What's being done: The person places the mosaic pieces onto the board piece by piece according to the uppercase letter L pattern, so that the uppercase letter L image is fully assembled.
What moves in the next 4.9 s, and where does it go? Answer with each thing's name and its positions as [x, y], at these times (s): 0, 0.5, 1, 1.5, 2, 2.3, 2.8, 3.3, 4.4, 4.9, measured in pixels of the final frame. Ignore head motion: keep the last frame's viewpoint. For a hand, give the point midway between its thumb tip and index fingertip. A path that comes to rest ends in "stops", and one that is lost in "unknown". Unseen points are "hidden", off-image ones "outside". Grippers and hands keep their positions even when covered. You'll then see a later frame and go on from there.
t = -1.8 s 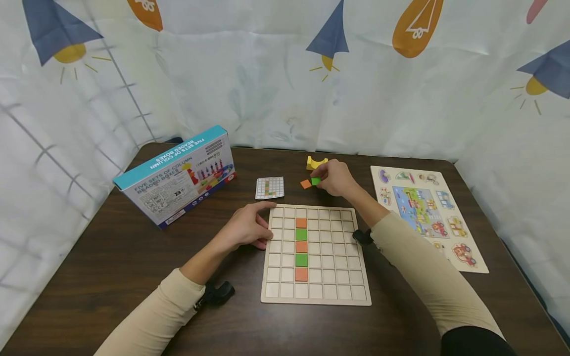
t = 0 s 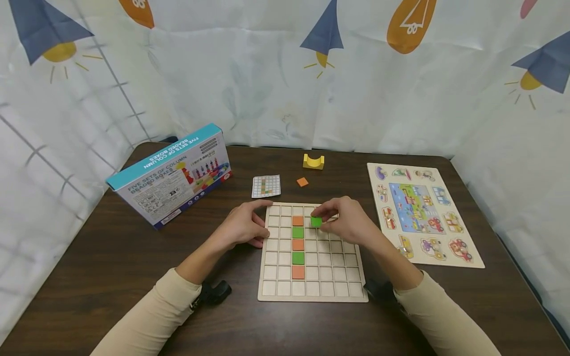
green square mosaic tile: [316, 222] [317, 236] [316, 248] [315, 259] [313, 270] stops
right hand: [309, 224] [310, 239] [309, 253] [308, 265] [308, 275] [307, 277] [306, 278] [305, 275] [300, 186] [295, 184]

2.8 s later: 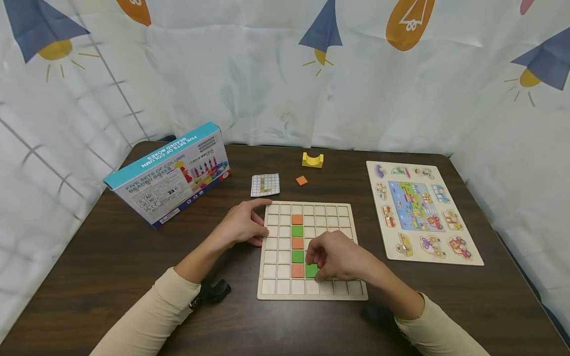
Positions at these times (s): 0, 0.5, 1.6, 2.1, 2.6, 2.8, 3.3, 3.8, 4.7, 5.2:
orange square mosaic tile: [301, 180] [301, 180] [301, 180] [301, 180] [301, 181] [302, 182] [306, 181] [310, 185] [322, 211] [325, 236]
right hand: [305, 277] [304, 274] [299, 185] [294, 182] [294, 182] [294, 181] [297, 182] [301, 187] [314, 215] [317, 240]

